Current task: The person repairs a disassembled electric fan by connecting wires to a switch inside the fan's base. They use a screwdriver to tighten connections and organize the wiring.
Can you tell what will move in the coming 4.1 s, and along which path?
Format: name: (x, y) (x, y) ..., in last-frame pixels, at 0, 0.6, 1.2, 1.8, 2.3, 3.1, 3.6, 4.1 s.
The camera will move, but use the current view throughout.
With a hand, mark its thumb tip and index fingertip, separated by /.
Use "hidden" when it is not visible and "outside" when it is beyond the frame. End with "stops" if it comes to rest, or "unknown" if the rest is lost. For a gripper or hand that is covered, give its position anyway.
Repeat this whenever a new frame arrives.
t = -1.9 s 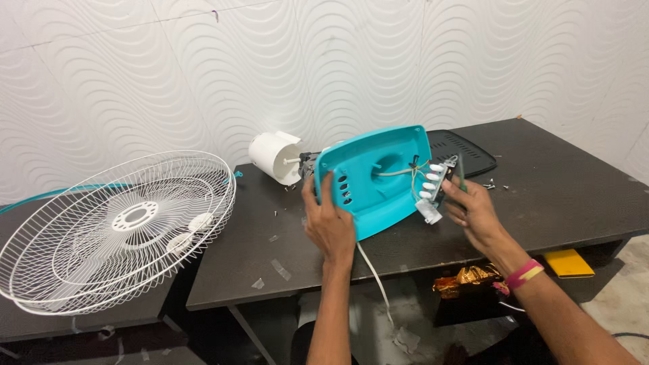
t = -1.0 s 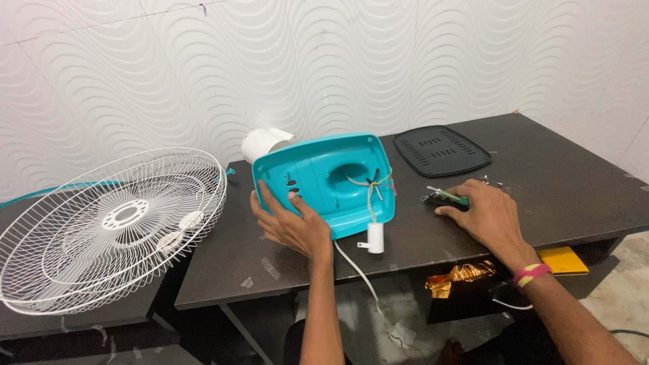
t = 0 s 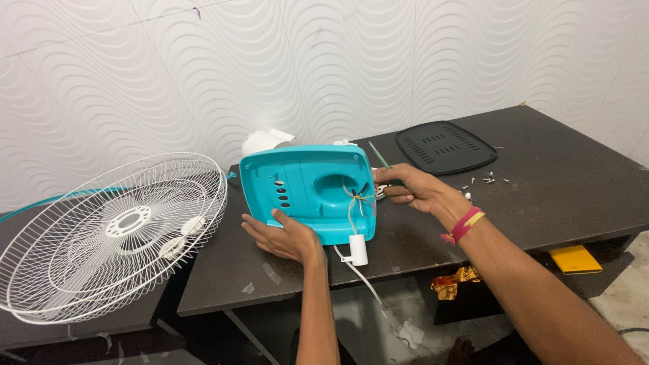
teal plastic fan base: (308, 193) (324, 196) (288, 205) (288, 207) (282, 214) (290, 214) (320, 213) (365, 201)
green screwdriver: (381, 158) (402, 165) (365, 200) (363, 179) (355, 174) (339, 157) (350, 131) (332, 141)
white power cord: (365, 281) (365, 281) (352, 284) (352, 291) (346, 278) (363, 301) (350, 296) (373, 300)
left hand: (273, 210)/(243, 216) (270, 222)/(273, 215) (243, 212)/(248, 204) (241, 204)/(244, 199) (237, 207)/(242, 199) (230, 200)/(234, 202) (261, 231)/(265, 229) (328, 221)/(328, 207)
right hand: (377, 173)/(375, 183) (403, 173)/(399, 178) (369, 206)/(368, 210) (356, 192)/(347, 194) (346, 186)/(343, 193) (324, 185)/(328, 179) (341, 162)/(354, 147) (332, 168)/(341, 152)

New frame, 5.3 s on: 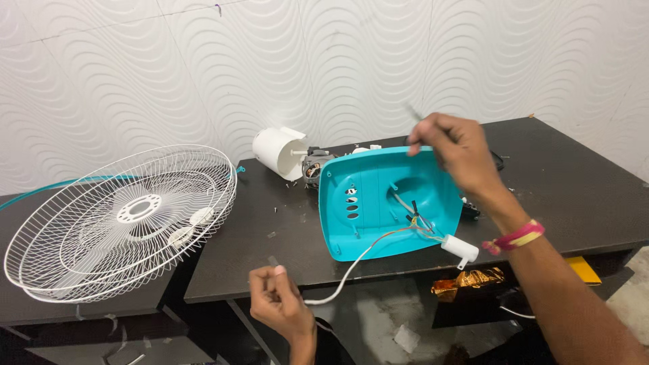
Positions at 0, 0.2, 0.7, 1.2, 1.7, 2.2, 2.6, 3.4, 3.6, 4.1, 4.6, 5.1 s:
teal plastic fan base: (388, 202) (391, 203) (388, 203) (364, 191) stops
green screwdriver: (421, 120) (439, 131) (449, 148) (439, 147) (420, 247) (434, 223) (440, 191) (397, 188) (395, 194) (409, 256) (509, 159) (416, 197)
white power cord: (340, 286) (421, 295) (421, 295) (421, 295) (415, 292) (431, 272) (439, 263) (412, 262) (407, 265) (412, 252) (468, 154) (411, 221)
left hand: (278, 268)/(286, 276) (307, 257)/(310, 269) (339, 199)/(336, 206) (318, 189)/(311, 198) (314, 193)/(305, 198) (312, 195)/(304, 198) (309, 195)/(302, 195) (390, 247)/(400, 230) (392, 242)/(387, 236) (375, 218)/(361, 231) (355, 202)/(348, 216) (380, 223)/(377, 215)
right hand: (423, 125)/(415, 144) (423, 135)/(420, 141) (429, 158)/(434, 146) (419, 152)/(422, 141) (410, 275)/(421, 268) (419, 239)/(421, 231) (420, 204)/(413, 196) (380, 203)/(388, 198) (378, 205)/(382, 200) (410, 264)/(412, 247) (483, 159)/(492, 170) (403, 197)/(410, 217)

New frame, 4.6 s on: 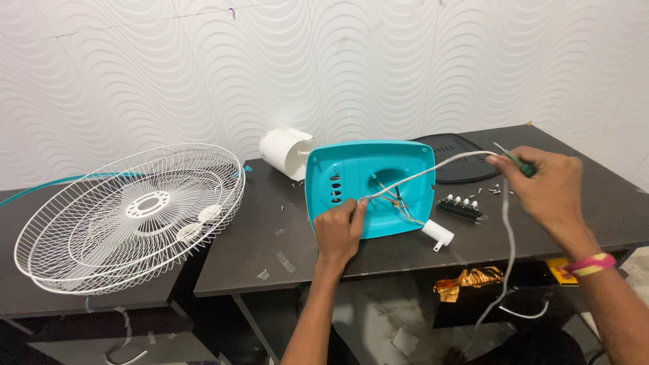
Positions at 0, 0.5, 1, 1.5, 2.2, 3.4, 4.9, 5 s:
green screwdriver: (515, 160) (423, 197) (407, 219) (405, 232) (430, 279) (397, 222) stops
white power cord: (477, 154) (420, 219) (408, 228) (408, 249) (395, 245) (377, 225) (378, 232) (376, 231)
left hand: (363, 200)/(356, 213) (388, 221)/(385, 213) (385, 223)/(385, 211) (392, 248)/(399, 226) (367, 216)/(363, 217) (369, 216)/(372, 216) (381, 231)/(355, 232) (378, 225)/(356, 234)
right hand: (490, 160)/(498, 171) (411, 195)/(416, 216) (389, 222)/(405, 237) (396, 243)/(395, 247) (429, 294)/(425, 288) (386, 230)/(398, 221) (401, 204)/(390, 187) (394, 205)/(388, 188)

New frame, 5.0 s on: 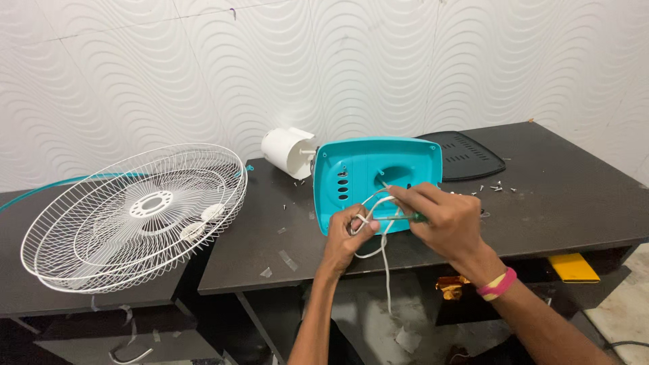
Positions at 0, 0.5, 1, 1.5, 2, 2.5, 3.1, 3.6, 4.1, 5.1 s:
green screwdriver: (402, 217) (395, 240) (398, 236) (410, 191) (411, 205) (407, 190) (386, 216) (439, 146) (416, 197) (610, 147)
white power cord: (377, 229) (369, 239) (370, 240) (383, 223) (368, 218) (372, 213) (353, 228) (386, 218) (382, 240) (426, 220)
left hand: (379, 223)/(357, 232) (363, 232)/(356, 219) (365, 233)/(364, 218) (383, 246)/(381, 225) (380, 233)/(377, 223) (389, 245)/(387, 232) (376, 231)/(374, 217) (386, 239)/(384, 230) (387, 232)/(386, 223) (367, 212)/(368, 210)
right hand: (395, 203)/(389, 186) (384, 249)/(381, 242) (383, 258)/(381, 248) (406, 190)/(407, 182) (392, 213)/(398, 199) (394, 191)/(395, 180) (375, 223)/(377, 210) (416, 147)/(427, 131) (404, 194)/(398, 187) (592, 173)/(596, 153)

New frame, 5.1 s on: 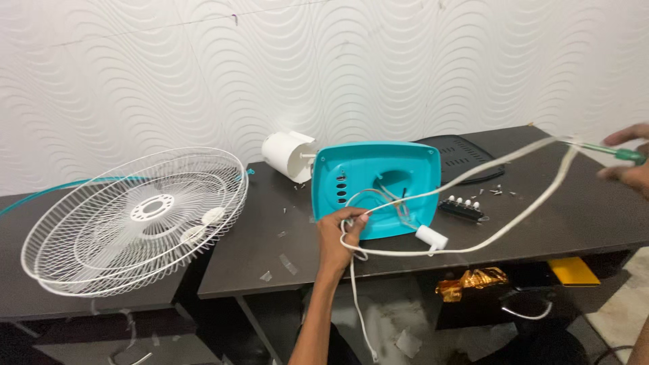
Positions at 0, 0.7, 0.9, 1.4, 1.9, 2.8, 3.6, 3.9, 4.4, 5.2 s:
green screwdriver: (610, 151) (392, 220) (382, 226) (474, 174) (515, 164) (489, 204) (413, 169) (455, 136) (386, 218) (389, 225)
white power cord: (426, 223) (354, 282) (355, 270) (376, 227) (387, 225) (339, 257) (370, 236) (392, 230) (375, 246) (371, 238)
left hand: (367, 216)/(368, 214) (375, 219)/(374, 214) (377, 228)/(379, 218) (382, 235)/(382, 232) (387, 230)/(381, 230) (377, 216)/(386, 221) (376, 220)/(384, 241) (394, 254)/(390, 283) (397, 250)/(388, 245) (372, 238)/(341, 212)
right hand: (593, 177)/(596, 157) (380, 233)/(369, 205) (383, 229)/(369, 205) (479, 181)/(469, 159) (485, 178)/(486, 165) (472, 226)/(466, 215) (399, 178)/(395, 183) (434, 148)/(429, 154) (377, 231)/(375, 234) (379, 251)/(374, 232)

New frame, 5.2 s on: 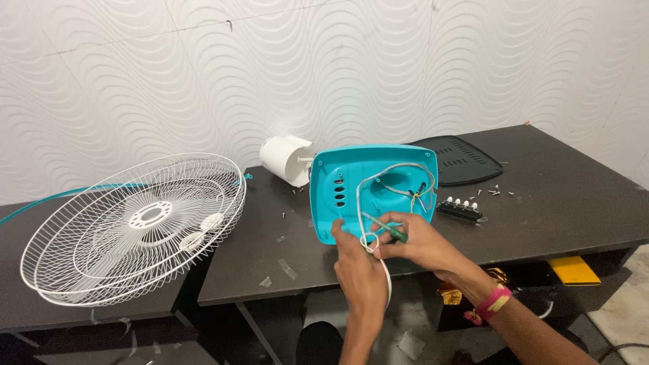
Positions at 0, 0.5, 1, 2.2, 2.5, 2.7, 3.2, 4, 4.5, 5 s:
green screwdriver: (387, 228) (389, 225) (404, 188) (392, 242) (390, 253) (401, 252) (411, 240) (451, 194) (432, 205) (419, 215)
white power cord: (369, 241) (369, 226) (403, 248) (361, 238) (357, 252) (357, 253) (367, 247) (394, 257) (407, 275) (376, 283)
left hand: (370, 241)/(338, 216) (392, 245)/(401, 264) (456, 297)/(446, 300) (364, 231)/(366, 230) (340, 230)/(350, 232) (334, 229)/(344, 238) (336, 219)/(350, 235) (364, 205)/(355, 205) (396, 212)/(396, 215) (376, 213)/(374, 216)
right hand: (377, 254)/(372, 235) (377, 236)/(367, 215) (393, 203)/(388, 184) (381, 260)/(380, 257) (381, 274)/(382, 270) (392, 270)/(389, 260) (402, 251)/(402, 244) (429, 196)/(426, 193) (412, 208)/(410, 200) (402, 225)/(400, 213)

